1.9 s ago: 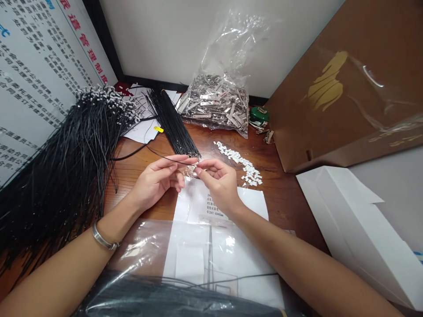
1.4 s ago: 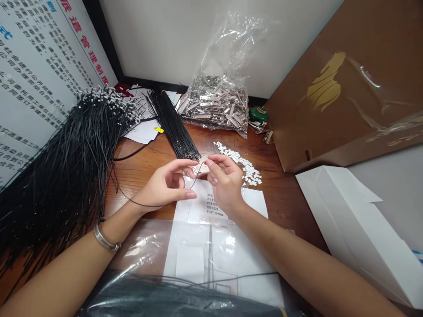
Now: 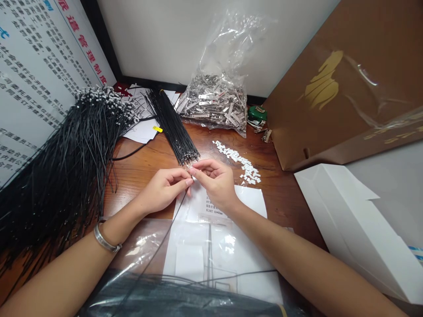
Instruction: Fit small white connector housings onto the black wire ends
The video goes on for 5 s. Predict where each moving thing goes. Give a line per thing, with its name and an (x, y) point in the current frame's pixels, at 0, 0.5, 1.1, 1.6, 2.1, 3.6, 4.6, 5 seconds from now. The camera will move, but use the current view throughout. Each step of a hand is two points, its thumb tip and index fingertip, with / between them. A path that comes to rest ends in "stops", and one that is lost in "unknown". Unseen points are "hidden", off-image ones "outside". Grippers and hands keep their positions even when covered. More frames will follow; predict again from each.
thin black wire: (164, 239) (141, 231) (141, 231) (139, 230) (139, 231) (139, 231) (140, 231) (145, 232)
left hand: (195, 180)/(191, 192) (191, 172)/(189, 180) (195, 174)/(192, 178) (195, 173)/(190, 180) (194, 172)/(191, 176) (194, 172)/(191, 176) (193, 173)/(191, 182) (195, 173)/(188, 178)
right hand: (189, 170)/(193, 168) (193, 165)/(196, 164) (191, 167)/(194, 164) (191, 169)/(192, 166) (191, 168)/(193, 164) (192, 167)/(195, 162) stops

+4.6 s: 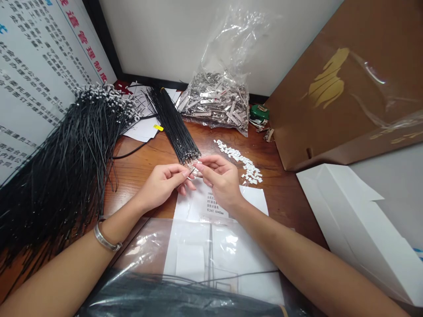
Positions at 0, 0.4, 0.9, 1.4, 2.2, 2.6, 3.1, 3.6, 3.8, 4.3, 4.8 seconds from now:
left hand: (194, 173)/(193, 181) (196, 173)/(190, 177) (199, 176)/(189, 179) (194, 172)/(192, 173) stops
right hand: (196, 166)/(199, 162) (196, 164)/(199, 160) (193, 167)/(196, 163) (193, 168)/(194, 164) (191, 168)/(191, 166) (194, 167)/(193, 167) (194, 166)/(191, 164) (191, 169)/(193, 166) (192, 167)/(191, 166) (192, 167)/(192, 168) (192, 168)/(193, 171)

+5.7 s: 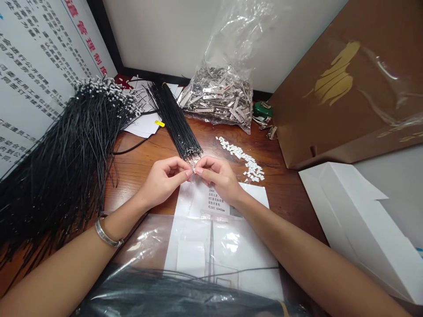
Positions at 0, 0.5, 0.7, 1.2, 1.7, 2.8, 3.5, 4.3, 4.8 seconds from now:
left hand: (195, 172)/(192, 176) (193, 177)/(186, 181) (195, 177)/(186, 179) (195, 173)/(190, 176) (196, 168)/(192, 170) (193, 168)/(191, 171) (191, 164)/(189, 169) stops
right hand: (194, 169)/(198, 173) (193, 175)/(199, 179) (192, 175)/(198, 178) (191, 170)/(198, 175) (193, 166)/(195, 169) (190, 165)/(194, 170) (190, 163)/(192, 167) (191, 166)/(194, 170) (193, 164)/(190, 166)

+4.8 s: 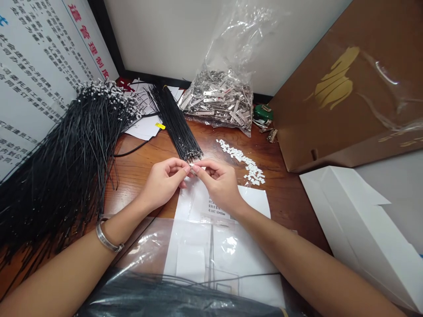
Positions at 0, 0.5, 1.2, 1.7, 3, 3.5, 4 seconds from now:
thin black wire: (146, 228) (146, 227) (146, 228) (138, 227) (188, 162) hidden hidden
small white connector housing: (192, 166) (191, 166) (191, 167) (208, 134) hidden hidden hidden
right hand: (194, 167)/(190, 169) (193, 169)/(189, 169) (193, 169)/(188, 169) (212, 153)/(211, 154) (238, 147)/(232, 146) (228, 147)/(223, 145) (231, 144)/(226, 145)

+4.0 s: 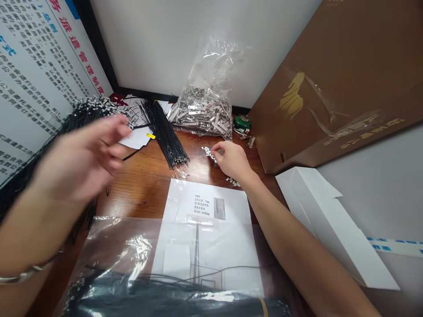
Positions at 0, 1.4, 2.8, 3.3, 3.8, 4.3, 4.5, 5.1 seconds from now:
thin black wire: hidden (157, 226) (148, 231) (144, 233) (150, 231) stops
small white connector housing: (211, 151) (179, 171) (179, 173) stops
right hand: (214, 152)/(210, 153) (178, 174)/(181, 173) (180, 173)/(182, 175) stops

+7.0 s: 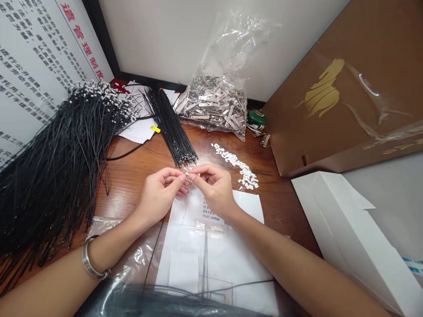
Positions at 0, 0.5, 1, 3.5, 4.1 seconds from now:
thin black wire: (157, 238) (155, 236) (87, 171) hidden hidden
small white connector housing: (188, 174) (197, 161) hidden hidden hidden
small white connector housing: hidden hidden (225, 158) (180, 178) (185, 180)
left hand: (190, 176)/(186, 179) (193, 179)/(191, 181) (128, 129)/(131, 125) (161, 189)/(146, 205) (169, 182)/(152, 196)
right hand: (189, 175)/(189, 176) (199, 162)/(198, 163) (230, 160)/(227, 160) (184, 178)/(178, 176) (187, 175)/(181, 171)

